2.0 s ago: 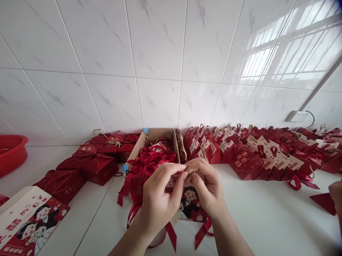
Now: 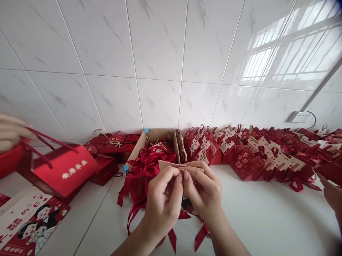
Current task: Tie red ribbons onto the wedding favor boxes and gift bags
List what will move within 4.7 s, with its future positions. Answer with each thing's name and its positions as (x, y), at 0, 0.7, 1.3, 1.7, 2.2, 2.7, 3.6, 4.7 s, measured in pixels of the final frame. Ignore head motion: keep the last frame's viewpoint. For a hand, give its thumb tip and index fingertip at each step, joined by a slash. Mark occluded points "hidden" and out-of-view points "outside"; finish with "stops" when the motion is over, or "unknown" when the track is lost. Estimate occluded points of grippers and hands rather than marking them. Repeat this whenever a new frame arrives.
red and cream favor box with bride and groom print: (181, 183) (184, 214) (170, 216) outside outside outside outside (215, 226)
gold ribbon: (182, 170) (176, 206) (176, 202) outside outside outside outside (187, 191)
left hand: (183, 176)/(183, 188) (169, 179)/(182, 173) (171, 190)/(175, 192) (166, 232)/(173, 246) outside (174, 244)/outside (187, 240)/(175, 202) (172, 199)/(162, 199)
right hand: (185, 173)/(177, 173) (183, 177)/(180, 192) (175, 188)/(174, 203) (172, 227)/(172, 246) (194, 230)/(192, 210) (211, 254)/(219, 239) outside/(199, 243) (225, 195)/(235, 189)

